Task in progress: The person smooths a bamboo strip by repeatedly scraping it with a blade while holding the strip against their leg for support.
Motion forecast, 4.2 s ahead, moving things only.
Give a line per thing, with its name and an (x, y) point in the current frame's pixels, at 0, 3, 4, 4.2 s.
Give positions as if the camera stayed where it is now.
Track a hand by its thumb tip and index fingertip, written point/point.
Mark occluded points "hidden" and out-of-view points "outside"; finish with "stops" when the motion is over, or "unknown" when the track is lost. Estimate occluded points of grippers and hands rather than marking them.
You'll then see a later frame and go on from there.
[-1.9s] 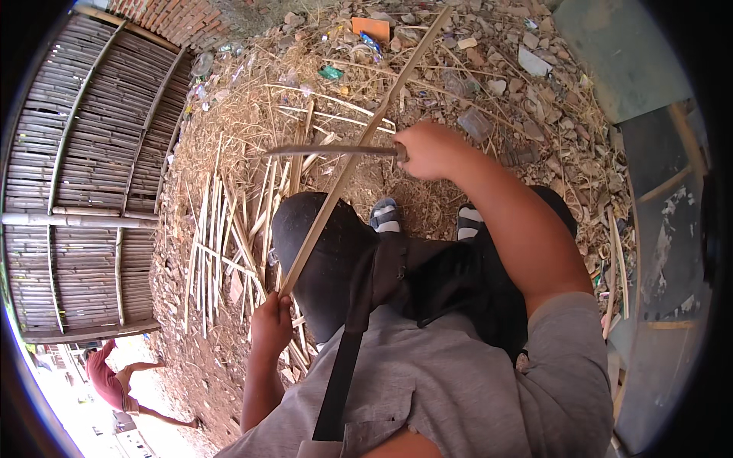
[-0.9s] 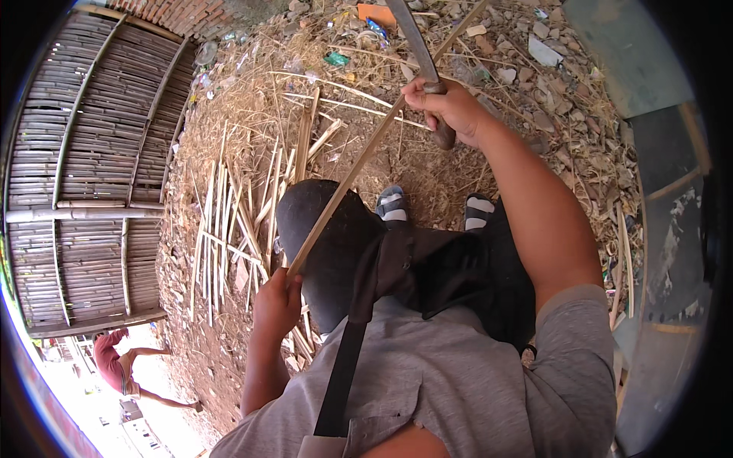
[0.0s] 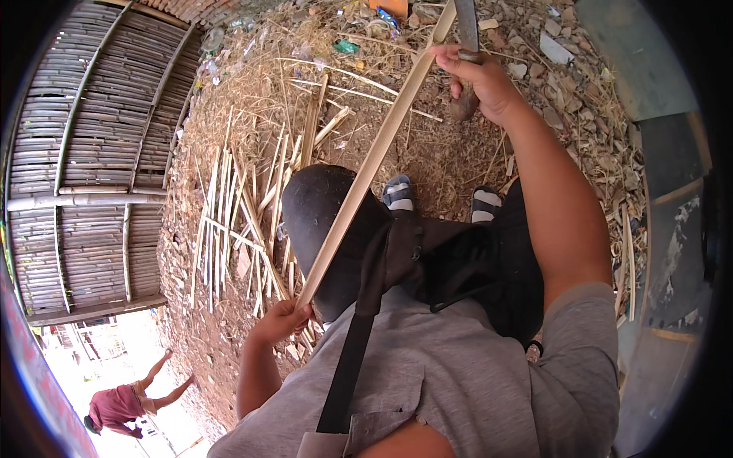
long bamboo strip: (378, 152) (379, 133) (385, 124) (382, 126)
machete with a curved blade: (467, 25) (370, 116) (415, 57) (382, 83)
left hand: (310, 310)/(314, 317) (297, 275)/(296, 283) stops
right hand: (440, 59)/(433, 54) (435, 119)/(436, 103) (463, 100)/(460, 94) (450, 108)/(448, 100)

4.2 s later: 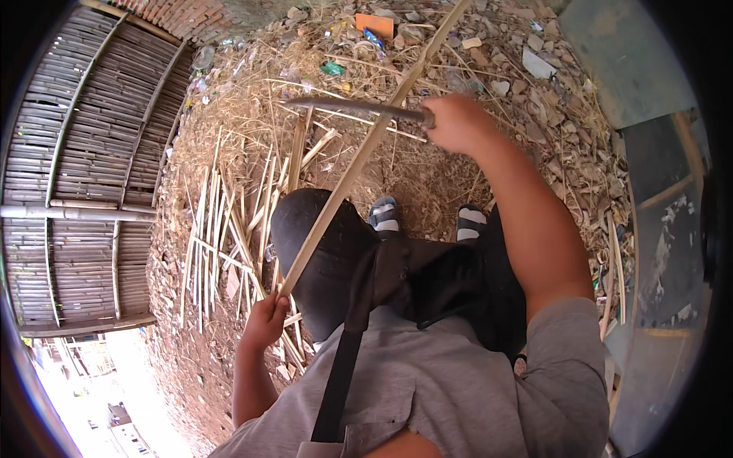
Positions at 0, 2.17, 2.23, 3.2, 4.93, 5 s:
long bamboo strip: (366, 149) (367, 147) (368, 145) (381, 138) (466, 23) (475, 24)
machete with a curved blade: (366, 108) (380, 104) (381, 98) (415, 61) outside outside
left hand: (284, 299)/(286, 304) (284, 297)/(284, 304) (283, 296)/(283, 304) (280, 297)/(280, 304) (464, 179)/(440, 122) (481, 181)/(457, 122)
right hand: (433, 130)/(431, 122) (428, 142)/(426, 136) (434, 132)/(431, 128) (457, 102)/(462, 98) (468, 54)/(467, 41) (479, 47)/(477, 34)

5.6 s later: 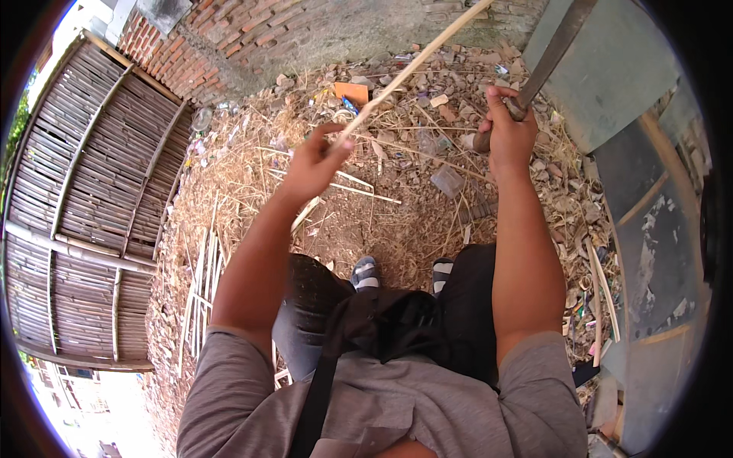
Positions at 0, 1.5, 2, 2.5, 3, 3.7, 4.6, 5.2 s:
long bamboo strip: (408, 70) (336, 213) (332, 211) (345, 218) (334, 216) (332, 214) stops
machete with a curved blade: (550, 60) (314, 227) (313, 243) (340, 196) (335, 206) (305, 254) (308, 228) (332, 176)
left hand: (349, 143)/(344, 137) (274, 342)/(268, 354) stops
right hand: (490, 88)/(492, 91) (369, 236)/(371, 222) (372, 231)/(370, 220) (384, 224)/(382, 213) (386, 214)/(382, 205) (365, 236)/(364, 227) (366, 223)/(365, 219) (383, 195)/(382, 191)

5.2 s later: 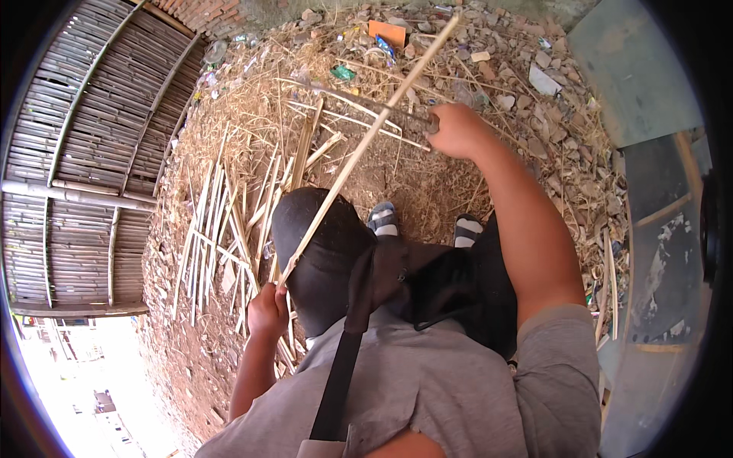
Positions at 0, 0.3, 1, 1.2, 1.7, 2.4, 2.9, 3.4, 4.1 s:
long bamboo strip: (365, 144) (365, 148) (364, 149) (360, 144) (349, 143) (360, 158) (369, 161) (372, 164) (363, 162)
machete with a curved blade: (376, 105) (342, 162) (409, 71) (372, 102) (371, 107) (391, 102) (417, 71) (373, 130) (360, 155)
left hand: (282, 287)/(276, 297) (279, 292)/(271, 303) (271, 291)/(265, 303) (269, 294)/(263, 307) (264, 300)/(264, 314) (263, 302)/(259, 312) (266, 303)/(259, 312) (269, 303)/(261, 312) (272, 303)/(268, 313)
right hand: (431, 135)/(429, 130) (417, 150)/(414, 146) (451, 119)/(453, 113) (438, 131)/(438, 126) (438, 128)/(440, 122) (446, 126)/(456, 123) (464, 111)/(475, 108) (436, 141)/(447, 133) (428, 151)/(434, 145)

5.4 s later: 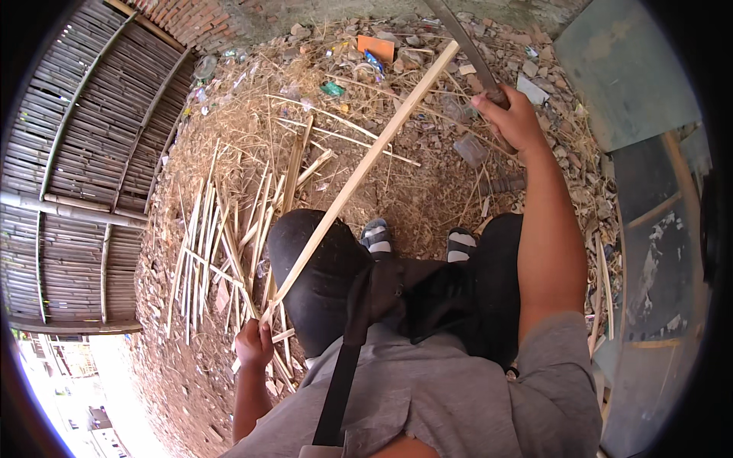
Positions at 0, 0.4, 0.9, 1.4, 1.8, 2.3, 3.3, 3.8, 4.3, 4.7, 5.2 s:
long bamboo strip: (357, 176) (361, 178) (358, 179) (352, 174) (339, 166) (342, 166) (371, 191) (359, 178) (366, 186) (361, 189) (368, 190)
machete with a curved blade: (470, 50) (428, 78) (351, 187) (406, 93) (344, 175) (351, 152) (391, 111) (366, 155) (356, 172) (360, 155) (362, 177)
left hand: (264, 323)/(259, 333) (264, 323)/(258, 334) (263, 323)/(258, 333) (265, 321)/(261, 334) (263, 323)/(265, 339) (266, 323)/(265, 336) (278, 323)/(270, 326) (297, 333)/(278, 341) (283, 322)/(282, 333) (292, 334)/(277, 340) (295, 335)/(274, 339)
right hand: (471, 102)/(481, 103) (458, 136)/(468, 135) (407, 218)/(417, 208) (435, 153)/(446, 155) (402, 207)/(406, 195) (417, 157)/(426, 143) (453, 141)/(459, 128) (434, 170)/(439, 159) (426, 178)/(419, 163) (431, 170)/(425, 157) (438, 174)/(430, 156)

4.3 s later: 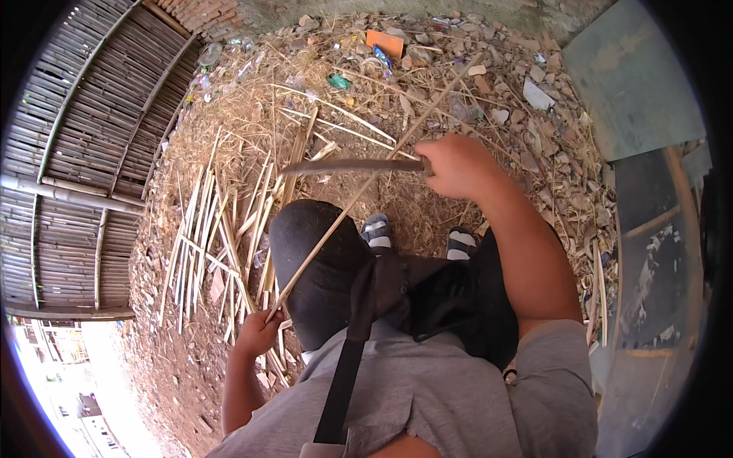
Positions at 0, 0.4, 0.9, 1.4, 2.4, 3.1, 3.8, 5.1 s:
machete with a curved blade: (364, 165) (369, 148) (369, 170) (493, 70) (393, 114) (369, 144) (385, 128) (425, 87)
left hand: (282, 314)/(279, 324) (290, 325)/(274, 332) (293, 327)/(271, 330) (291, 328)/(275, 334) (288, 327)/(281, 329) (292, 327)/(282, 318) (284, 328)/(272, 327) (280, 324)/(273, 324)
right hand: (434, 174)/(427, 160) (440, 167)/(434, 154) (446, 171)/(438, 153) (489, 110)/(500, 105) (447, 149)/(451, 135) (431, 168)/(438, 155) (426, 166)/(427, 151) (444, 147)/(455, 137)

